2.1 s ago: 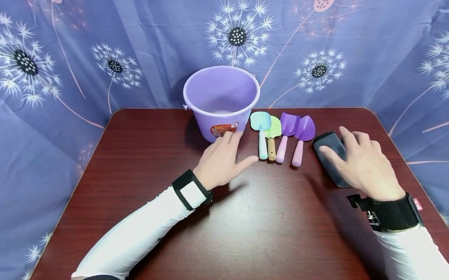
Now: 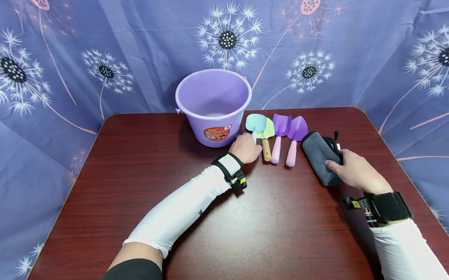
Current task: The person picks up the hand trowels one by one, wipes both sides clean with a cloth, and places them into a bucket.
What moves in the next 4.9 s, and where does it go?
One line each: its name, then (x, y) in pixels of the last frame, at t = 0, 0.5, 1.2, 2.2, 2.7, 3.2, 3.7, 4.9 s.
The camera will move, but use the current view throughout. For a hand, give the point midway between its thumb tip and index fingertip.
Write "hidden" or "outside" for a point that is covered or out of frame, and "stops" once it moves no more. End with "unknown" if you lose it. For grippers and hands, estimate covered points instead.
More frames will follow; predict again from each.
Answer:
light blue hand trowel: (255, 132) (254, 132) (262, 128) (236, 139) (223, 147) (218, 148) stops
folded gray cloth with black trim: (323, 158) (325, 150) (320, 136) (277, 131) (246, 138) (240, 136) (250, 131) (244, 137)
left hand: (257, 146) (253, 140) (256, 141) (221, 151) (209, 157) (203, 160) stops
right hand: (333, 160) (337, 148) (332, 138) (304, 131) (278, 130) (273, 129) (280, 126) (270, 133)

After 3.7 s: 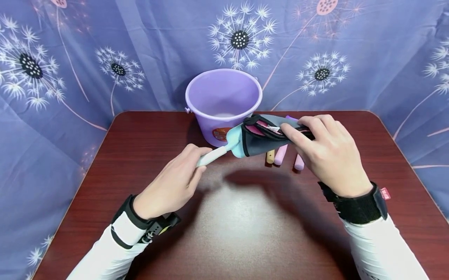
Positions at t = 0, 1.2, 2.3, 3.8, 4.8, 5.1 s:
folded gray cloth with black trim: (271, 135) (263, 141) (258, 145) (270, 140) (254, 152) (252, 153)
right hand: (293, 129) (283, 136) (276, 143) (291, 137) (269, 151) (267, 151)

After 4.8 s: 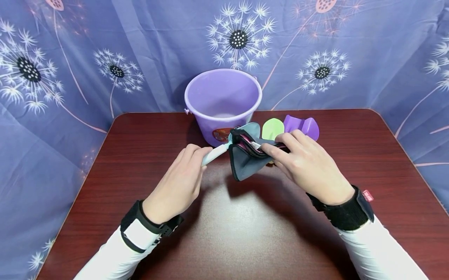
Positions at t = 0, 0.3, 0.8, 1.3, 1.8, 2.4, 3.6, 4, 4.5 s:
light blue hand trowel: (228, 145) (226, 149) (229, 153) (232, 148) (230, 145) (227, 143) (232, 147) (233, 148) (230, 155)
folded gray cloth with black trim: (254, 152) (252, 154) (258, 152) (264, 146) (270, 140) (266, 143) (256, 155) stops
right hand: (269, 152) (267, 152) (273, 145) (287, 136) (290, 134) (285, 144) (271, 158) (272, 155) (271, 150)

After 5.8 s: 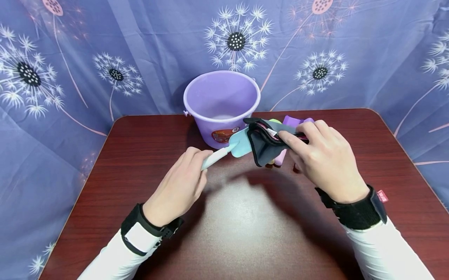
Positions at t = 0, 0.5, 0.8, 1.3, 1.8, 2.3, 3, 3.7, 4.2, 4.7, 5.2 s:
light blue hand trowel: (230, 148) (229, 146) (228, 145) (225, 144) (224, 150) (229, 159) (232, 153) (234, 156) (232, 159) (228, 161) (234, 158)
folded gray cloth with black trim: (270, 140) (265, 147) (257, 152) (253, 155) (256, 154) (259, 150) (273, 135) (262, 150) (256, 157) (255, 159) (264, 152)
left hand: (209, 162) (208, 161) (210, 160) (210, 160) (215, 166) (217, 174) (217, 170) (219, 174) stops
right hand: (289, 135) (281, 149) (274, 154) (270, 153) (275, 151) (275, 145) (293, 135) (279, 151) (270, 157) (267, 155) (278, 147)

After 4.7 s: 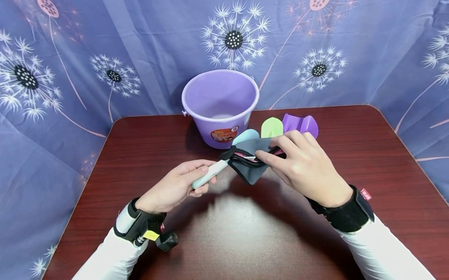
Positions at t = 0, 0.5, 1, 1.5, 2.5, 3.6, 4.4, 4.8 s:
light blue hand trowel: (227, 161) (233, 157) (232, 158) (231, 154) (230, 153) (229, 156) (235, 164) (237, 164)
folded gray cloth with black trim: (254, 158) (263, 151) (270, 144) (273, 143) (255, 159) (253, 162) (260, 152) (268, 144)
left hand: (217, 171) (216, 174) (217, 173) (217, 169) (217, 167) (217, 168) (220, 177) (221, 179)
right hand: (266, 154) (276, 146) (288, 135) (289, 137) (271, 164) (266, 161) (271, 148) (283, 139)

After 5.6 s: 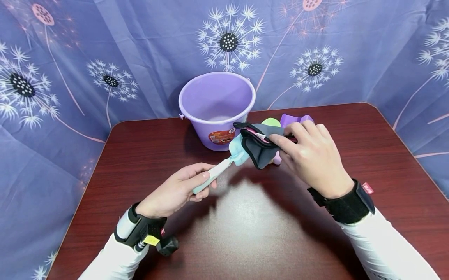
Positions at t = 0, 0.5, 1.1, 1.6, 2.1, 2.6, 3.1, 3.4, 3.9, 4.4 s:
light blue hand trowel: (231, 159) (227, 160) (222, 165) (221, 165) (227, 160) (231, 157) (231, 157) (231, 157) (229, 156) (225, 154)
folded gray cloth with black trim: (264, 143) (253, 156) (247, 163) (247, 164) (253, 155) (262, 145) (269, 140) (270, 139) (263, 145) (253, 157)
right hand: (279, 139) (266, 151) (262, 155) (262, 153) (270, 146) (280, 139) (286, 132) (287, 131) (279, 139) (268, 151)

